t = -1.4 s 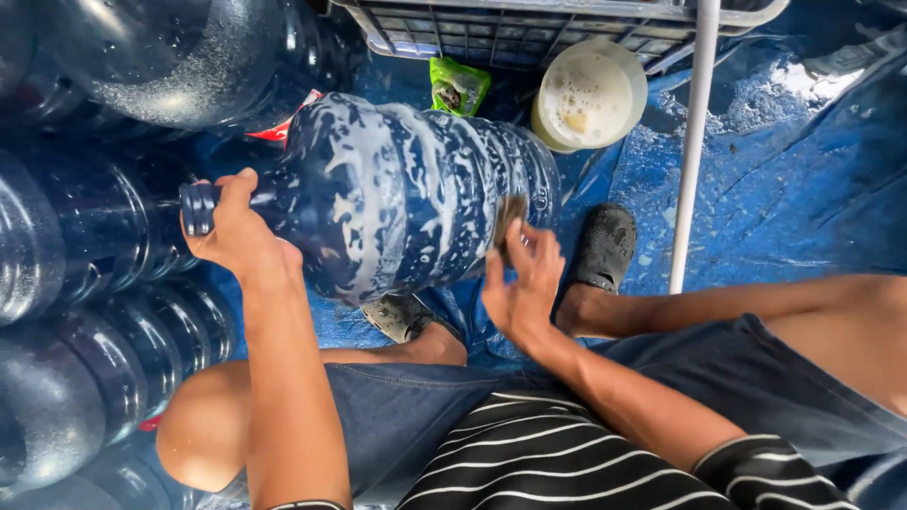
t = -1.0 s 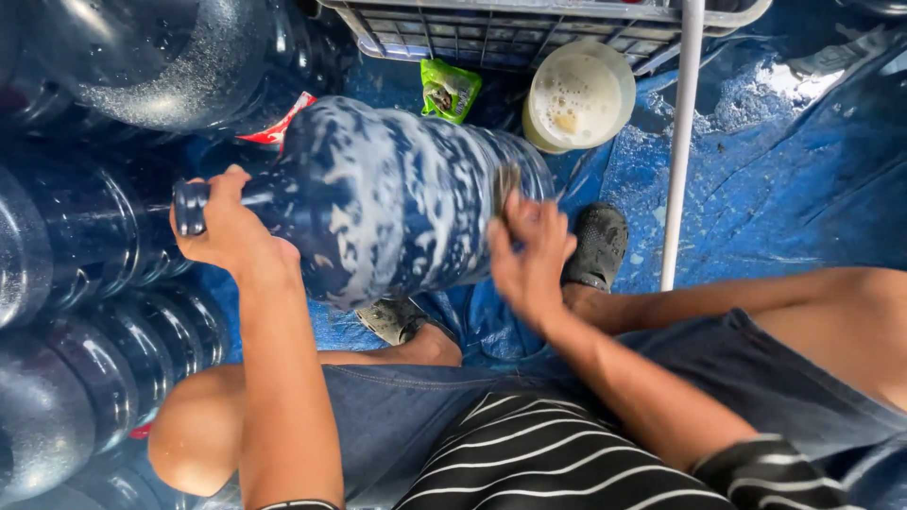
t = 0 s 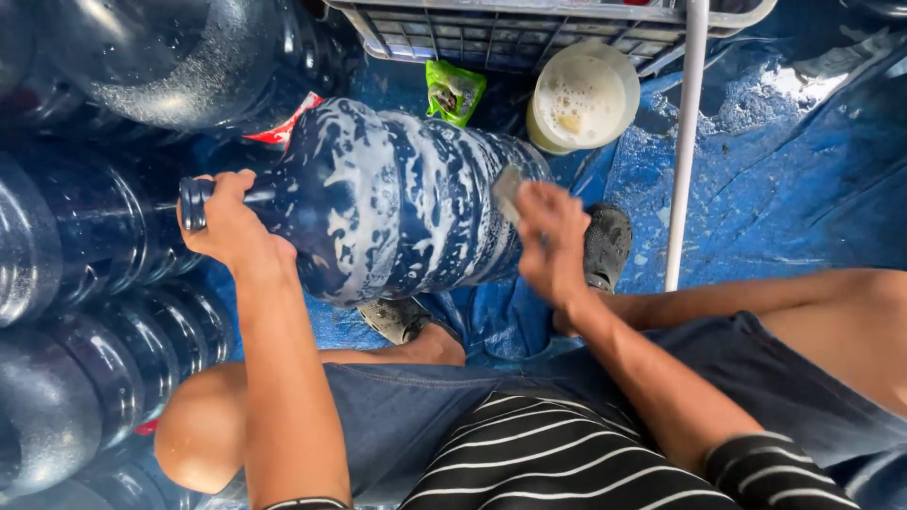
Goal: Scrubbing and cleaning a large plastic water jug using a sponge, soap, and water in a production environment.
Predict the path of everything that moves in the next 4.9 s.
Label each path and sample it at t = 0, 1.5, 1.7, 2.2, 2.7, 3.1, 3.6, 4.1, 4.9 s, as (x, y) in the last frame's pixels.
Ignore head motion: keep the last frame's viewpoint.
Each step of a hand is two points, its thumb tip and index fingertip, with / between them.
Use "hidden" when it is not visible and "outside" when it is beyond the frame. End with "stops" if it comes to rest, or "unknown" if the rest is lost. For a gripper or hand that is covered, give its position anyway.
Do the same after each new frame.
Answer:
large blue plastic water jug: (397, 203) (399, 196) (400, 198) (393, 216) (398, 237) (401, 193) (405, 210) (395, 207) (400, 228)
gray scrubbing sponge: (509, 193) (530, 178) (494, 229) (516, 189) (506, 207) (529, 173) (502, 147) (513, 166) (499, 186)
left hand: (243, 175)/(212, 185) (245, 168)/(217, 178) (252, 163)/(221, 172) (273, 175)/(228, 168) (269, 172)/(223, 164) (278, 181)/(223, 162) (296, 176)/(241, 174) (278, 170)/(229, 166) (280, 163)/(231, 153)
right hand: (522, 213)/(516, 185) (537, 209)/(522, 184) (515, 238)/(495, 221) (529, 213)/(517, 180) (519, 224)/(504, 195) (532, 203)/(535, 173) (510, 163)/(510, 147) (521, 197)/(520, 166) (518, 204)/(504, 172)

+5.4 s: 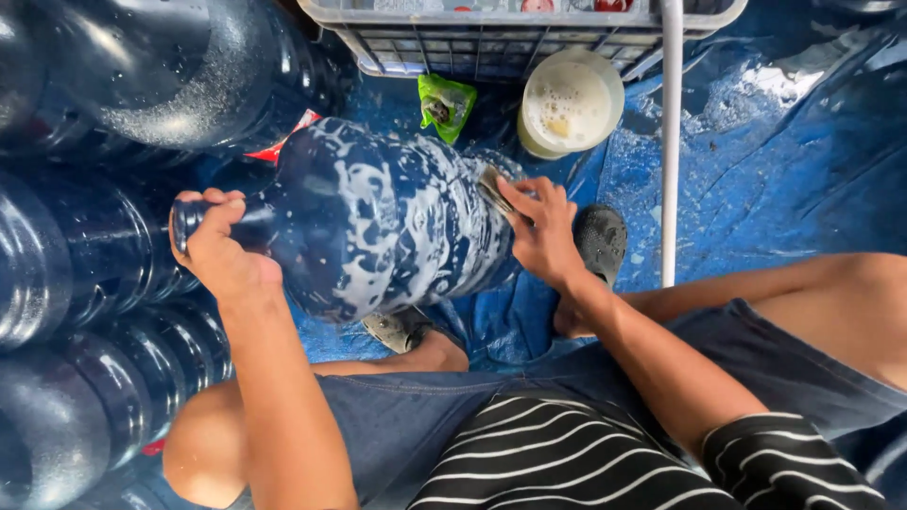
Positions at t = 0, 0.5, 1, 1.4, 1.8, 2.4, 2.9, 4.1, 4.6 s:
large blue plastic water jug: (385, 217) (413, 226) (526, 204) (503, 195) (462, 217) (459, 241) (477, 243) (436, 238) (380, 207)
gray scrubbing sponge: (496, 191) (568, 156) (688, 98) (578, 130) (403, 260) (485, 179) (456, 156) (503, 272) (556, 128)
left hand: (238, 209)/(197, 203) (161, 263)/(145, 233) (373, 237)/(378, 226) (379, 236)/(399, 244) (364, 200)/(355, 145) (367, 217)/(362, 160) (385, 213)/(381, 155) (320, 215)/(325, 163) (404, 205)/(338, 123)
right hand: (518, 213)/(501, 180) (591, 195)/(582, 169) (688, 130)/(694, 73) (590, 177)/(589, 106) (488, 295)/(416, 243) (547, 254)/(477, 191) (525, 201)/(463, 170) (573, 279)/(520, 260) (572, 139)/(566, 135)

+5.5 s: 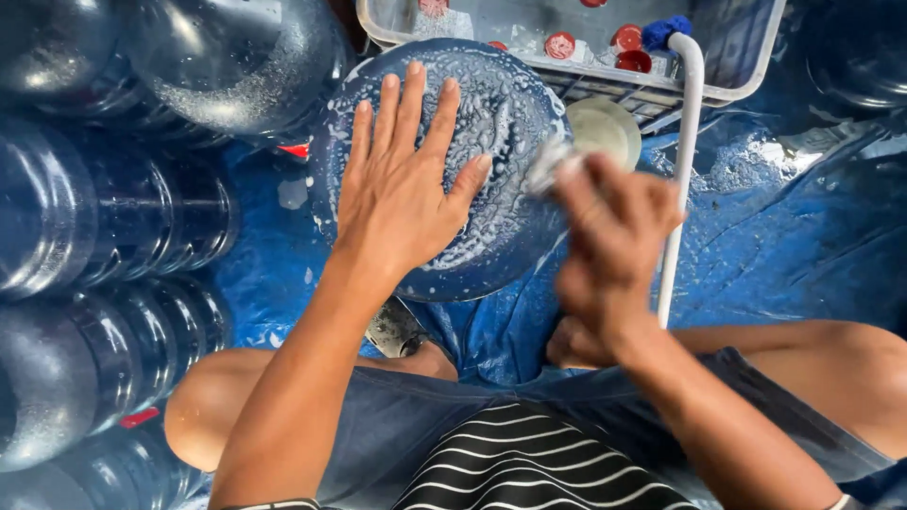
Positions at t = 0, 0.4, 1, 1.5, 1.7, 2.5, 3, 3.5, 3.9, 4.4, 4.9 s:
large blue plastic water jug: (442, 173) (434, 183) (434, 183) (421, 194) (419, 193) (437, 198) (423, 209) (426, 209) (423, 206) (439, 210) (440, 234)
gray scrubbing sponge: (550, 167) (545, 212) (578, 202) (527, 268) (544, 219) (499, 218) (538, 267) (564, 212) (546, 227) (571, 175) (480, 284)
left hand: (480, 160)/(446, 85) (465, 172)/(441, 97) (468, 184)/(441, 102) (461, 207)/(447, 123) (468, 206)/(455, 125) (471, 178)/(496, 151) (485, 214)/(488, 137) (486, 212)/(501, 149) (484, 214)/(505, 165) (467, 223)/(510, 176) (483, 217)/(495, 144)
right hand: (572, 222)/(551, 180) (552, 248)/(555, 219) (557, 245)/(580, 215) (536, 266)/(539, 252) (538, 260)/(541, 232) (563, 289)/(503, 232) (550, 283)/(557, 249) (548, 251)/(570, 216) (546, 252)/(562, 227) (577, 227)/(545, 192) (557, 319)/(494, 278)

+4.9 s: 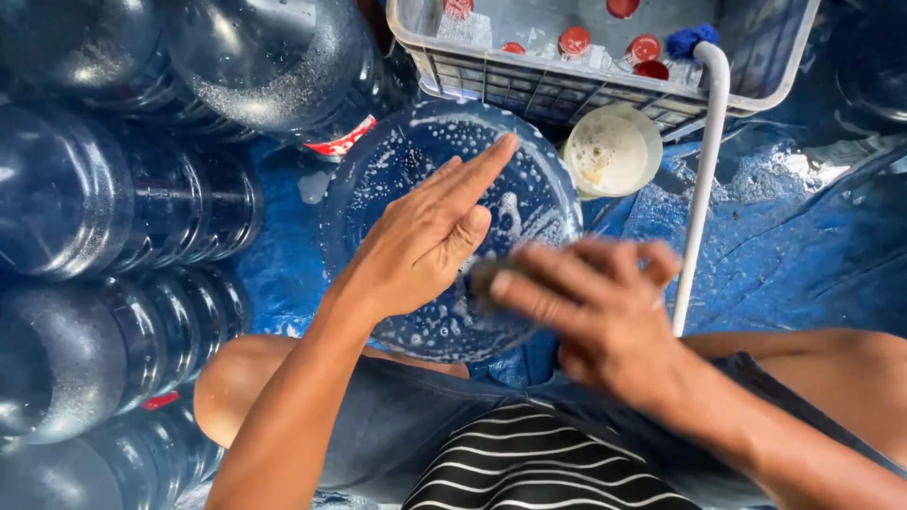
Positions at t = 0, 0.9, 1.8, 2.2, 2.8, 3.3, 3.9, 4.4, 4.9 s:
large blue plastic water jug: (451, 229) (423, 206) (435, 202) (439, 202) (414, 201) (414, 199) (423, 196) (440, 224) (407, 221)
gray scrubbing sponge: (489, 280) (531, 290) (497, 302) (486, 224) (526, 280) (527, 255) (512, 264) (531, 182) (522, 291)
left hand: (495, 213)/(508, 140) (490, 207)/(511, 149) (488, 220)/(524, 177) (468, 193)/(494, 114) (491, 202)/(485, 135) (484, 202)/(498, 151) (489, 224)/(519, 191) (475, 220)/(505, 142) (485, 229)/(489, 154)
right hand: (565, 316)/(503, 274) (530, 294)/(548, 280) (547, 329)/(510, 281) (548, 279)/(489, 228) (512, 295)/(530, 282) (524, 263)/(548, 255) (535, 277)/(527, 258) (564, 252)/(504, 204) (525, 298)/(529, 279)

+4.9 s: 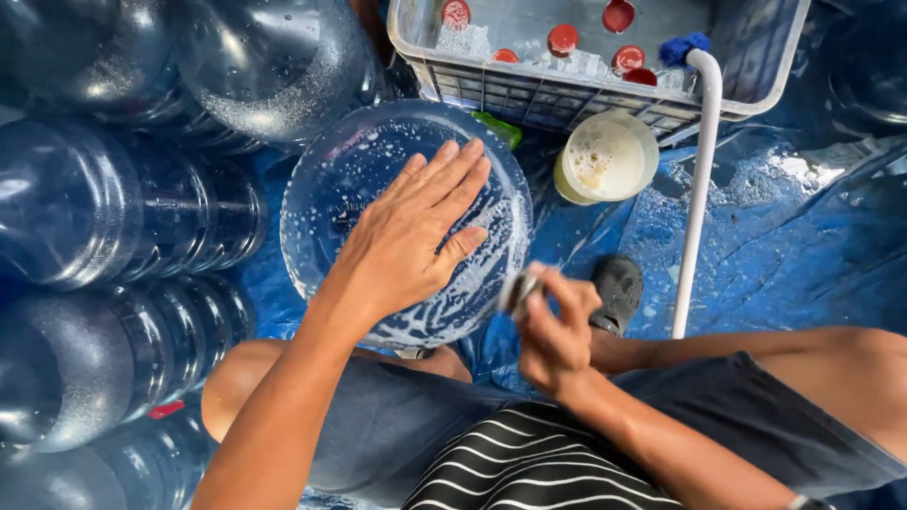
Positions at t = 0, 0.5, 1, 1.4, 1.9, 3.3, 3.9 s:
large blue plastic water jug: (407, 224) (402, 215) (414, 206) (425, 214) (417, 214) (397, 216) (481, 268)
gray scrubbing sponge: (519, 293) (530, 249) (538, 222) (529, 199) (522, 264) (533, 239) (424, 135)
left hand: (482, 232)/(486, 160) (476, 217)/(487, 155) (480, 235)/(512, 190) (459, 221)/(482, 139) (471, 217)/(480, 139) (466, 232)/(494, 164) (553, 298)/(592, 261)
right hand: (522, 301)/(525, 281) (513, 277)/(537, 253) (549, 272)/(531, 242) (562, 254)/(518, 210) (526, 300)/(518, 274) (521, 272)/(542, 232) (470, 136)/(418, 139)

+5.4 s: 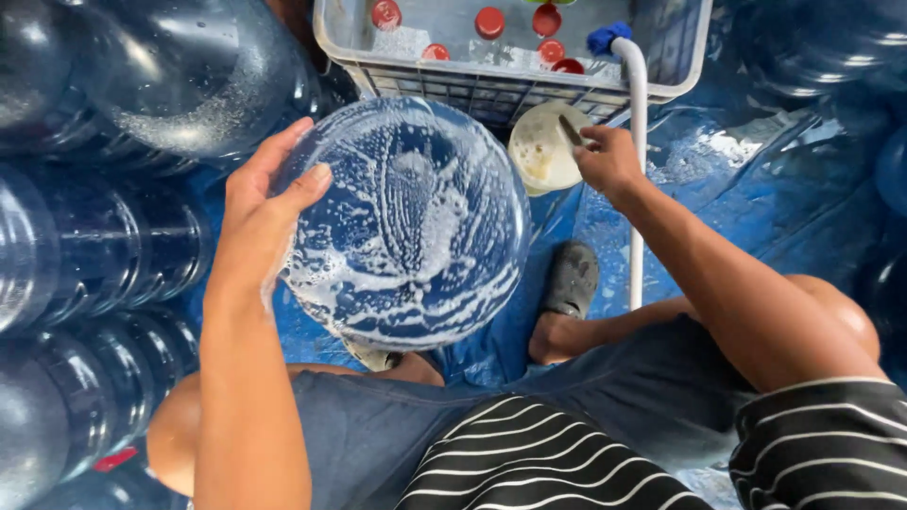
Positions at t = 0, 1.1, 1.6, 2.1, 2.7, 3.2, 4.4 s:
large blue plastic water jug: (402, 224) (416, 205) (418, 194) (401, 210) (434, 180) (422, 184) (420, 154)
green plastic mug: hidden outside (525, 97) (502, 63) (574, 58) (550, 73) (542, 85)
left hand: (320, 180)/(310, 127) (330, 182)/(317, 135) (338, 183)/(323, 136) (332, 192)/(273, 133) (454, 130)/(397, 68) (443, 151)/(414, 91) (441, 148)/(420, 75)
right hand: (577, 154)/(571, 135) outside (534, 88)/(518, 83) (509, 59)/(492, 15) (570, 97)/outside (530, 130)/(571, 29) (553, 83)/(552, 68)

